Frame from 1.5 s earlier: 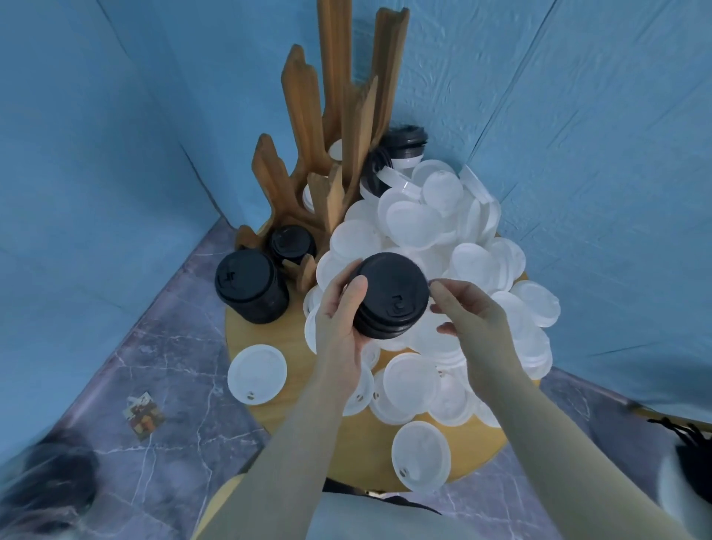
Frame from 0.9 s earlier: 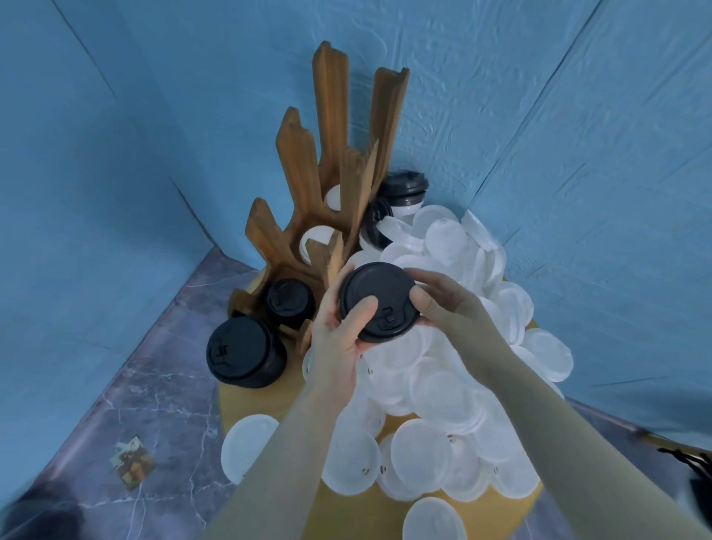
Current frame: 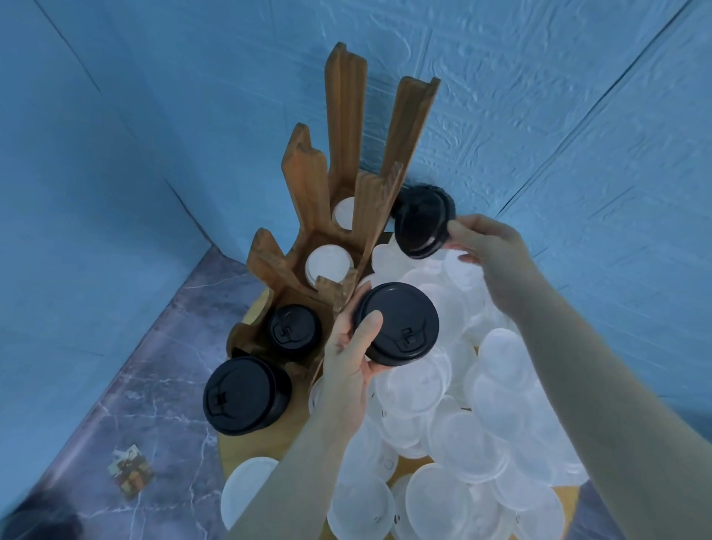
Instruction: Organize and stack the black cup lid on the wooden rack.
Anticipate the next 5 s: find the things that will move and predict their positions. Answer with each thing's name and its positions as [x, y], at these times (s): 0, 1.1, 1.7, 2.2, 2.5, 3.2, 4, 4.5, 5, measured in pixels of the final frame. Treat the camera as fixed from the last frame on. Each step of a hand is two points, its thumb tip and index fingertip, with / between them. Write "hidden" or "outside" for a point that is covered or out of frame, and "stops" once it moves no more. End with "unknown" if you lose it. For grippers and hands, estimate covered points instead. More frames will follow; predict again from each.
stack of black cup lids: [395, 324] [428, 312] [414, 289] [416, 292] [415, 287] [434, 298] [410, 294] stops
black cup lid: [423, 222] [431, 307] hidden hidden hidden hidden hidden hidden hidden
black cup lid: [422, 199] [422, 199] [422, 199] [422, 199] [493, 214] [437, 294] hidden hidden hidden
black cup lid: hidden hidden hidden hidden [422, 203] [422, 203] [415, 207] [422, 211] [441, 272]
left hand: [382, 317]/[376, 287] [412, 292]/[413, 273] [423, 292]/[399, 254] [406, 282]/[401, 262] [405, 279]/[398, 256] [421, 285]/[415, 266] [402, 286]/[392, 262] [402, 285]/[391, 262] [405, 279]/[396, 259]
right hand: [449, 225]/[445, 228] [451, 306]/[447, 283] [433, 215]/[438, 191] [417, 213]/[428, 189] [491, 234]/[505, 213] [461, 301]/[459, 264] [417, 232]/[413, 188] [444, 216]/[435, 203] [438, 308]/[447, 273]

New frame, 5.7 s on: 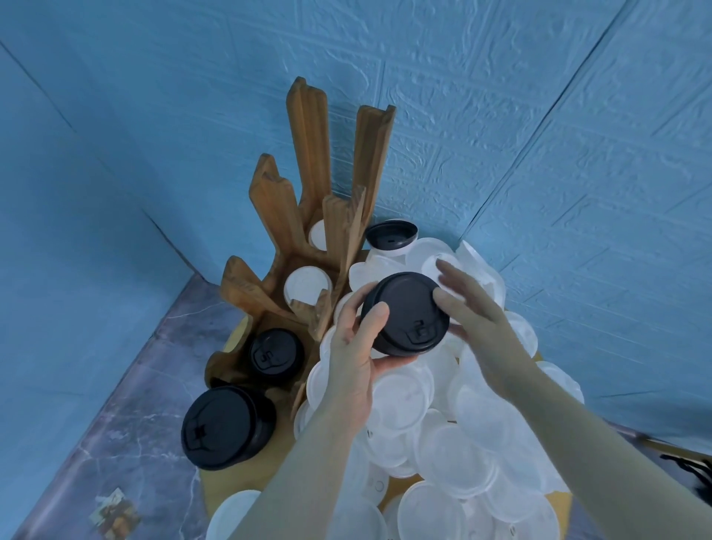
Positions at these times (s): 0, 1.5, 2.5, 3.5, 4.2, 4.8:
stack of black cup lids: [404, 315] [422, 349] [206, 464] [210, 427] [208, 436] [219, 426]
black cup lid: [392, 235] [435, 342] hidden hidden hidden hidden
left hand: [391, 304]/[383, 284] [391, 339]/[390, 318] [158, 453]/[193, 420] [201, 414]/[211, 381] [187, 424]/[208, 378] [196, 422]/[205, 389]
right hand: [428, 294]/[427, 267] [475, 336]/[461, 337] [233, 475]/[237, 454] [212, 446]/[215, 424] [234, 429]/[234, 420] [241, 439]/[263, 397]

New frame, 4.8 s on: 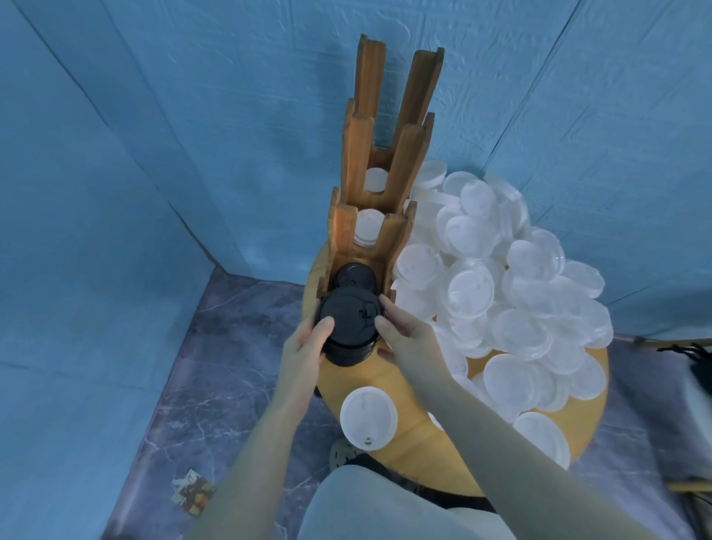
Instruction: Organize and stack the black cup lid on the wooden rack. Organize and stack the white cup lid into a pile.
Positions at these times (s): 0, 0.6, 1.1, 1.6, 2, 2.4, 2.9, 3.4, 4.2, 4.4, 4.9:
white cup lid: [368, 418] [368, 418] [368, 418] [368, 418] [370, 418] [464, 374] hidden hidden hidden hidden hidden
stack of white cup lids: hidden hidden hidden hidden hidden hidden [547, 337] [553, 401] [518, 429] [522, 444] [524, 443]
white cup lid: [542, 439] [542, 439] [542, 439] [542, 439] [542, 439] [542, 439] [542, 439] [542, 439] [538, 441] [554, 452] [573, 428]
left hand: [331, 320]/[328, 297] [326, 318]/[329, 300] [330, 322]/[320, 297] [325, 376]/[313, 347] [340, 419]/[334, 388] [452, 390]/[418, 345] [550, 327]/[541, 295] [566, 418]/[563, 374] [528, 455]/[526, 391] [535, 472]/[527, 402] [526, 437]/[543, 418]
right hand: [377, 316]/[379, 292] [374, 326]/[368, 303] [374, 326]/[375, 301] [397, 381]/[396, 352] [386, 471]/[376, 447] [505, 418]/[490, 400] [590, 361]/[556, 321] [582, 429]/[574, 393] [529, 481]/[540, 438] [546, 485]/[554, 475] [582, 461]/[584, 431]

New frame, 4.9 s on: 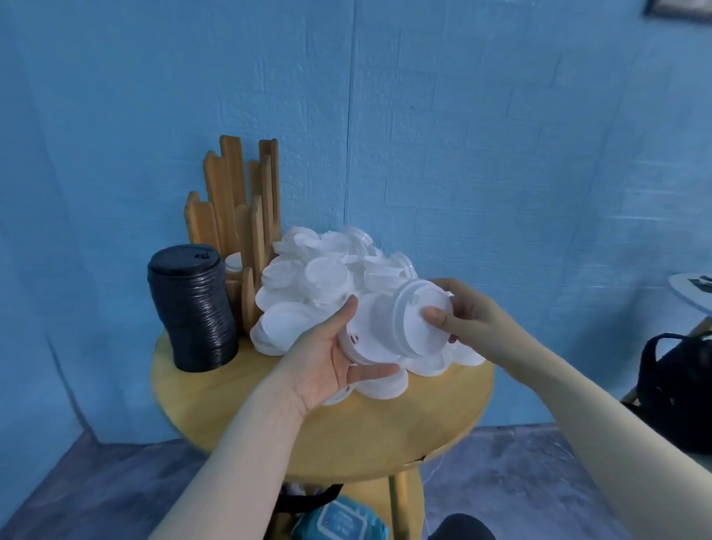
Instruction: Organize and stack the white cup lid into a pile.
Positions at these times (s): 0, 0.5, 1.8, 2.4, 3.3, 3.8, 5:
stack of white cup lids: [373, 330] [384, 320] [377, 297] [376, 298] [382, 295] [381, 300] [334, 278]
white cup lid: [423, 317] [404, 322] [386, 301] [384, 302] [391, 299] [387, 305] hidden
left hand: [360, 299]/[383, 300] [372, 279]/[410, 296] [367, 287]/[378, 260] [367, 289]/[375, 262] [361, 289]/[371, 264] [356, 285]/[374, 268] [321, 271]/[317, 252]
right hand: [419, 311]/[415, 292] [392, 306]/[375, 278] [379, 325]/[387, 272] [373, 329]/[386, 273] [369, 320]/[398, 282] [368, 329]/[393, 282] [381, 306]/[400, 283]

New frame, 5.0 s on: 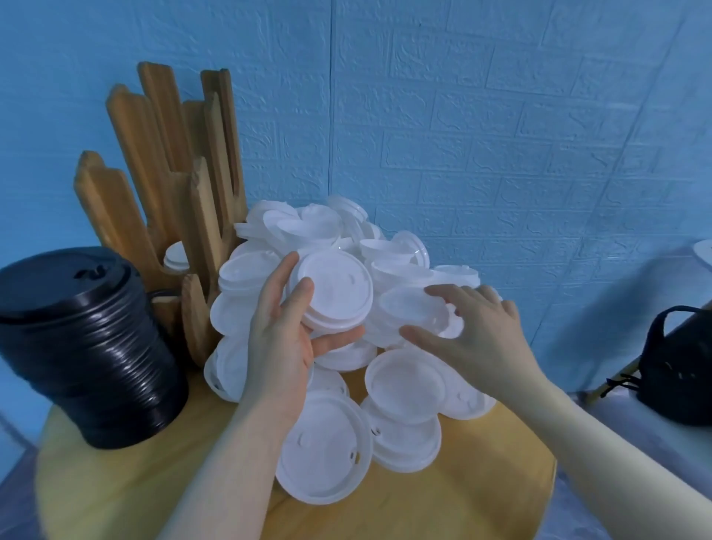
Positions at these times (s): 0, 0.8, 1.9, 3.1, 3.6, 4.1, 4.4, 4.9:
stack of white cup lids: [330, 289] [349, 354] [207, 466] [165, 467] [167, 471] [193, 463] [195, 455] [201, 452]
white cup lid: [412, 311] [379, 340] hidden hidden hidden hidden hidden hidden
white cup lid: [237, 366] [237, 366] [237, 366] [184, 415] [192, 457] [181, 471] hidden hidden
left hand: [308, 279]/[301, 250] [367, 355]/[338, 296] [202, 468]/[187, 403] [162, 450]/[178, 377] [168, 480]/[182, 387] [167, 463]/[173, 389] [172, 462]/[181, 391] [174, 465]/[187, 393]
right hand: [401, 327]/[423, 286] [394, 362]/[396, 281] [329, 426]/[324, 350] [254, 429]/[246, 429] [213, 508]/[200, 366] [173, 526]/[205, 391] [265, 514]/[285, 387] [339, 471]/[335, 465]

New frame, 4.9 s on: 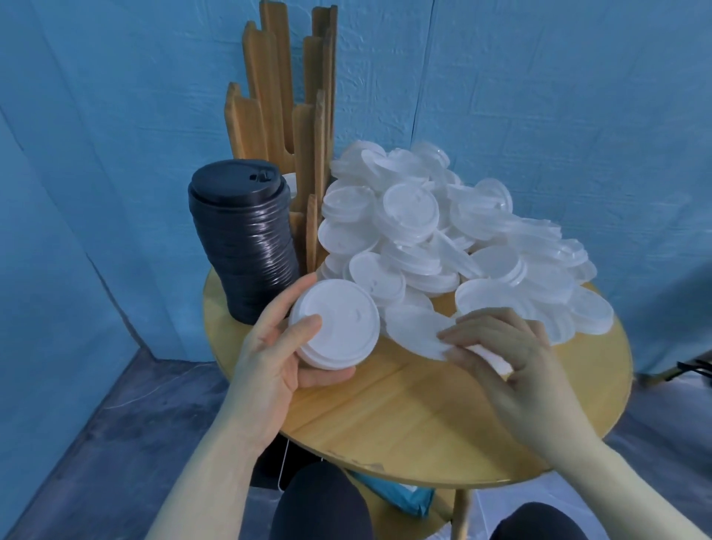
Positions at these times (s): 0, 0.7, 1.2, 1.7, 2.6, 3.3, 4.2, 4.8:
stack of white cup lids: [335, 323] [366, 331] [382, 328] [385, 333] [383, 332] [430, 335] [444, 338] [435, 336]
white cup lid: [423, 332] [407, 314] [406, 319] [388, 332] hidden hidden hidden hidden
white cup lid: [492, 299] [492, 299] [492, 299] [492, 299] [488, 306] [499, 290] [446, 335] [439, 334]
left hand: [320, 326]/[321, 281] [373, 327]/[360, 282] [388, 333]/[369, 284] [374, 325]/[369, 282] [369, 324]/[369, 287] [429, 316]/[408, 285] [442, 328]/[430, 294] [430, 328]/[412, 286]
right hand: [447, 348]/[438, 348] [412, 364]/[415, 353] [392, 360]/[423, 275] [363, 372]/[415, 298] [482, 343]/[492, 300] [552, 297]/[507, 298] [445, 372]/[465, 290] [450, 377]/[456, 303]

